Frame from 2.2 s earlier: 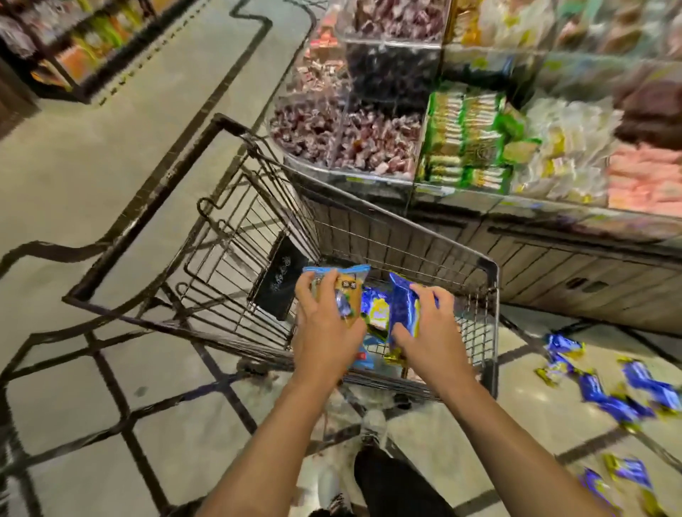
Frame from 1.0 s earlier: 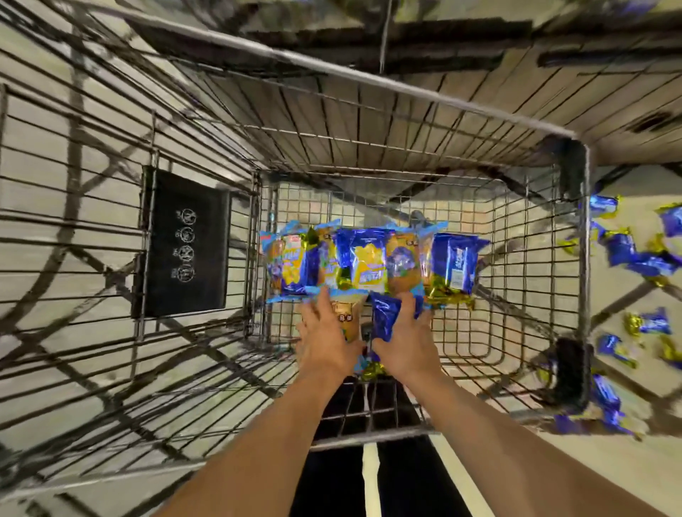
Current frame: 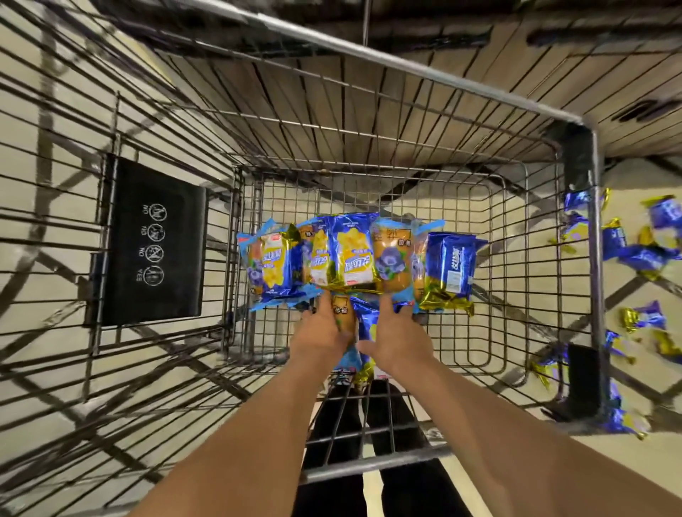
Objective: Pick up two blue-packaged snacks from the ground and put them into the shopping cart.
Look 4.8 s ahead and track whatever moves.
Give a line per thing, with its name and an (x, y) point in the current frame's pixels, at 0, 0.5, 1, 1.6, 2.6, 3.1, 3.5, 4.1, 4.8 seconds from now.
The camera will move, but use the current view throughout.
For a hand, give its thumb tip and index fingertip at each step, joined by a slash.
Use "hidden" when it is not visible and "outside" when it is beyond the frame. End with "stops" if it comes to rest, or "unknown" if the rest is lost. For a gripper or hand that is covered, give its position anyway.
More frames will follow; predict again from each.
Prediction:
light-blue and orange snack pack: (342, 320) (346, 325) (376, 435) hidden hidden hidden hidden hidden hidden
blue and gold snack pack: (368, 333) (377, 334) (409, 354) (409, 354) hidden hidden hidden hidden hidden
left hand: (349, 333)/(323, 290) (349, 331)/(330, 300) (425, 317)/(407, 268) outside unknown
right hand: (361, 344)/(385, 301) (371, 349)/(399, 298) (468, 335)/(477, 312) outside unknown

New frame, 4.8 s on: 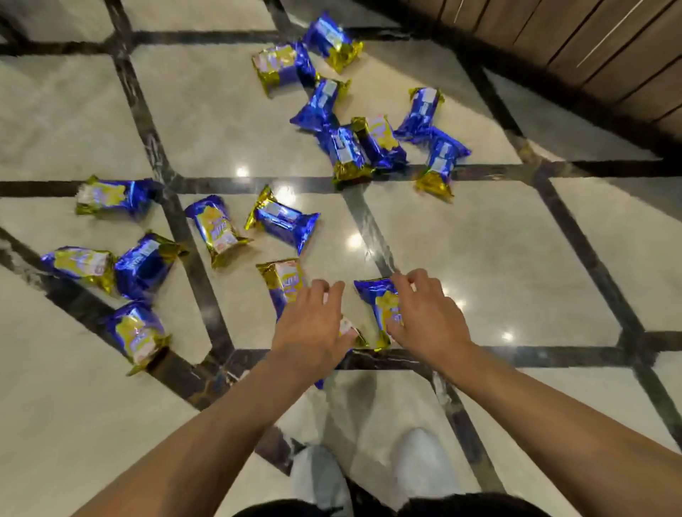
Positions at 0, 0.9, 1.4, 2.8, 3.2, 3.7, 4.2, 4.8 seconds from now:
blue and gold snack pack: (345, 334) (302, 289) hidden hidden hidden hidden hidden outside
blue and gold snack pack: (384, 307) (383, 273) hidden hidden hidden hidden hidden outside
left hand: (353, 327)/(340, 280) (317, 291)/(290, 235) unknown
right hand: (389, 315)/(395, 278) (374, 291)/(385, 219) unknown

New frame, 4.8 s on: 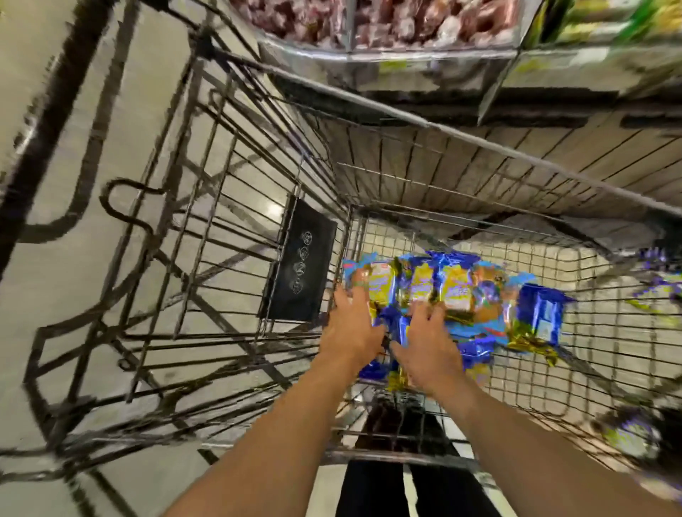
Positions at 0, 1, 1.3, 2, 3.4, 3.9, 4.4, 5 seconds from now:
blue and gold snack pack: (375, 346) (363, 363) (363, 363) hidden hidden hidden hidden hidden
blue and gold snack pack: (401, 343) (389, 356) (389, 356) hidden hidden hidden hidden hidden
left hand: (383, 327)/(363, 290) (360, 315)/(356, 288) (480, 284)/(496, 254) outside unknown
right hand: (386, 343)/(413, 308) (407, 323)/(406, 309) (567, 330)/(581, 303) unknown

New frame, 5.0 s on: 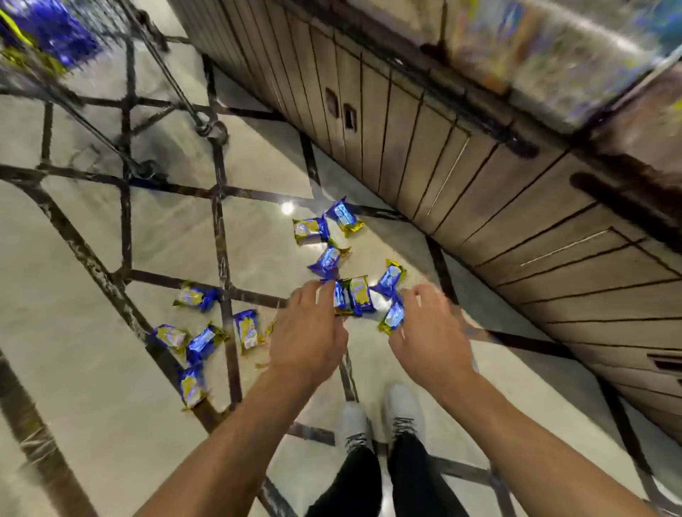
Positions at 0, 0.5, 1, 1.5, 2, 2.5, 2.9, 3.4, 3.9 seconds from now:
blue and gold snack pack: (341, 296) (341, 296) (334, 291) (322, 275) (194, 240) hidden hidden hidden hidden
blue and gold snack pack: (360, 295) (360, 295) (353, 290) (345, 272) (252, 227) hidden hidden hidden hidden
left hand: (339, 316)/(330, 272) (342, 292)/(330, 271) (344, 301)/(337, 278) (332, 289)/(319, 264) (222, 284)/(160, 196) unknown
right hand: (402, 332)/(403, 301) (356, 296)/(358, 273) (351, 300)/(353, 277) (341, 282)/(346, 254) (257, 267)/(249, 178) unknown

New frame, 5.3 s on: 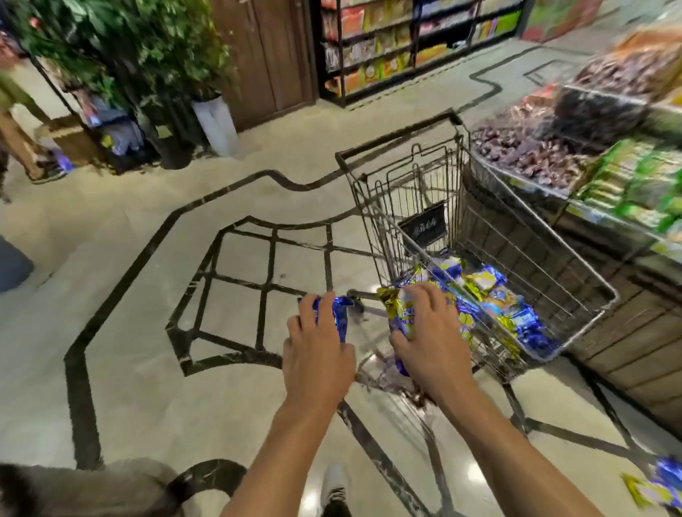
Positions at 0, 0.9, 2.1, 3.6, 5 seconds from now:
blue and gold snack pack: (338, 319) (457, 173) (433, 267) hidden hidden
blue and gold snack pack: (400, 314) (493, 192) (444, 275) hidden hidden
left hand: (345, 340)/(329, 290) (454, 186)/(456, 156) (434, 268)/(436, 254) (599, 280)/(635, 272) unknown
right hand: (394, 332)/(403, 294) (484, 195)/(507, 176) (435, 273)/(456, 271) (623, 311)/(667, 305) unknown

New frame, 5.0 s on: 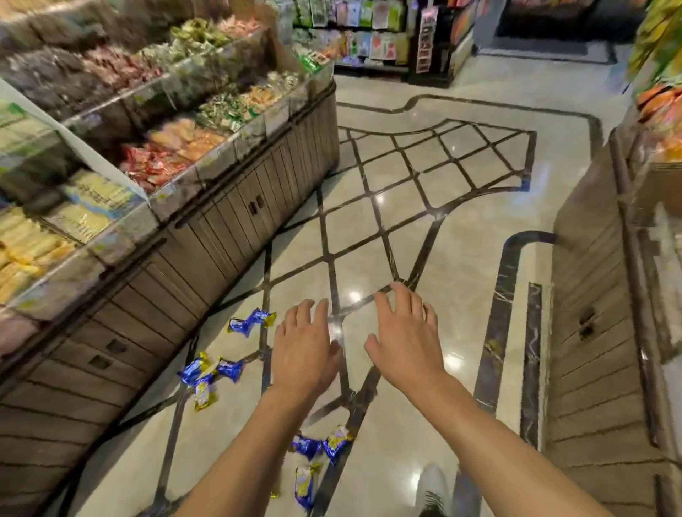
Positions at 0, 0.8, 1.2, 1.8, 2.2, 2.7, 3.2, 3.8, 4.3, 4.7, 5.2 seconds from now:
blue and gold snack pack: (261, 318) (261, 318) (261, 318) (261, 318) (261, 318) (261, 318) (261, 318) (255, 319) (229, 329) (190, 262) (239, 228)
blue and gold snack pack: (240, 326) (240, 326) (240, 326) (240, 326) (240, 326) (240, 326) (240, 326) (240, 330) (216, 314) (172, 243) (208, 221)
left hand: (338, 336)/(323, 292) (306, 197)/(283, 180) (257, 177)/(232, 167) (187, 195)/(161, 199) (177, 224)/(156, 234) (218, 277)/(206, 288) (247, 313)/(239, 323) (262, 315)/(248, 325) (233, 321)/(230, 334) (194, 252)/(181, 265) (244, 219)/(237, 226)
right hand: (372, 334)/(378, 292) (328, 179)/(319, 159) (275, 154)/(262, 140) (190, 176)/(170, 175) (173, 207)/(155, 209) (205, 273)/(191, 280) (236, 317)/(227, 325) (244, 322)/(235, 331) (222, 314)/(213, 313) (176, 243)/(159, 250) (214, 220)/(195, 227)

